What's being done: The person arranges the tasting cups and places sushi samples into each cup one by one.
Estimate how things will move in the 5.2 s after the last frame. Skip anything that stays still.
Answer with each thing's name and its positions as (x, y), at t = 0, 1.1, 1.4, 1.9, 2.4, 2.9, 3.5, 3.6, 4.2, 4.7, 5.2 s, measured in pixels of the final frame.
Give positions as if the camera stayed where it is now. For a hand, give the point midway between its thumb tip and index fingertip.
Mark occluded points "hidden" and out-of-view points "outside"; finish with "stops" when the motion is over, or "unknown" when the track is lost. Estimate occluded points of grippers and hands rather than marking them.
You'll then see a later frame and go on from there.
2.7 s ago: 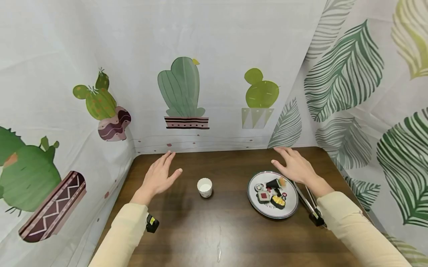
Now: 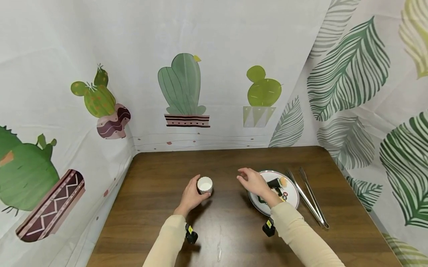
stack of white paper cups: (205, 186) (204, 185) (206, 186) (211, 188) (217, 189) (219, 189) (219, 189) (218, 190) (215, 192) (213, 191) (210, 191)
white paper cup: hidden hidden hidden hidden hidden hidden hidden hidden (218, 186) (222, 181) (227, 179)
left hand: (206, 185) (207, 186) (208, 187) (214, 188) (221, 189) (222, 191) (222, 191) (221, 191) (219, 191) (217, 192) (214, 193)
right hand: (240, 174) (229, 176) (228, 175) (224, 177) (222, 180) (224, 181) (224, 181) (224, 181) (223, 179) (226, 174) (233, 172)

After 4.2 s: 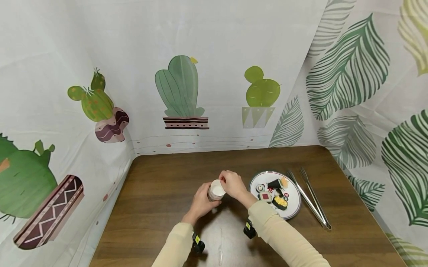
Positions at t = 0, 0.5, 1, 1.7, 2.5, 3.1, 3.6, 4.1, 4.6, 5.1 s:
white paper cup: (217, 188) (222, 183) (227, 180) (233, 179) stops
right hand: (223, 181) (226, 176) (232, 173) (240, 173) (244, 177) (243, 178) (244, 175) (241, 171) (238, 170) (230, 171)

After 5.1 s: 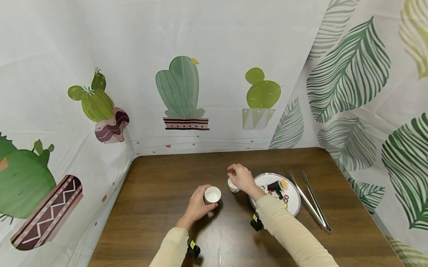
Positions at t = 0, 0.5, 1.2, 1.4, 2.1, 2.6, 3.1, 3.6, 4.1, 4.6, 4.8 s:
white paper cup: hidden hidden hidden hidden hidden hidden hidden (215, 193) (214, 189) (214, 182) (214, 180)
right hand: (230, 172) (222, 178) (217, 186) (216, 187) (218, 188) (220, 188) (220, 187) (219, 185) (219, 180) (219, 175) (219, 172)

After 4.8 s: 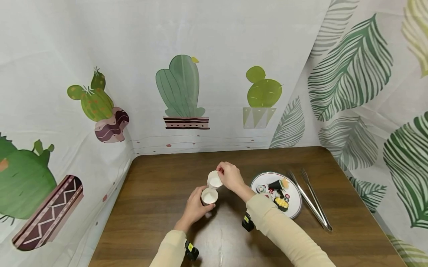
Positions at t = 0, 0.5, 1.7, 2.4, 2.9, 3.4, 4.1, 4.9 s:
stack of white paper cups: (209, 197) (203, 198) (198, 199) (197, 199) (197, 200) (197, 200) (200, 200) (208, 200)
white paper cup: (215, 179) (215, 177) (210, 181) (208, 185) stops
left hand: (213, 197) (207, 198) (201, 199) (200, 200) (200, 200) (201, 200) (203, 200) (212, 201)
right hand: (220, 172) (220, 170) (217, 176) (215, 180) (215, 181) (213, 179) (215, 181) (213, 188)

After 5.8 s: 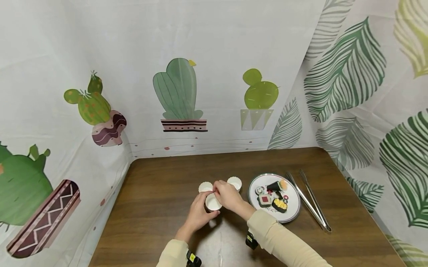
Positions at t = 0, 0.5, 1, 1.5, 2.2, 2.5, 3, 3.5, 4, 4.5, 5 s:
stack of white paper cups: (213, 202) (216, 203) (216, 203) (215, 204) (212, 205) (210, 205) (208, 206) stops
white paper cup: hidden hidden hidden (217, 201) (219, 198) (219, 196) (225, 196) (230, 200) (234, 204) (236, 206) (237, 208)
left hand: (217, 203) (221, 202) (220, 203) (220, 204) (218, 205) (215, 205) (212, 206) stops
right hand: (216, 192) (219, 194) (220, 194) (220, 193) (222, 189) (222, 188) (229, 187) (234, 191) (238, 195) (240, 197) (240, 200)

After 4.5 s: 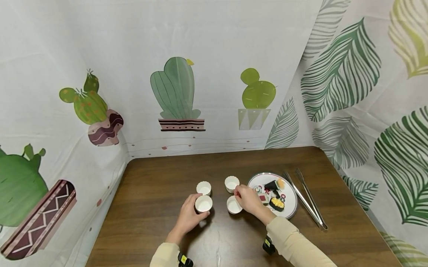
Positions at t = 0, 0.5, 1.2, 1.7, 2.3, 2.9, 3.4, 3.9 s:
right hand: (238, 197) (238, 199) (238, 198) (234, 195) (225, 190) (217, 190) (214, 195) (213, 199)

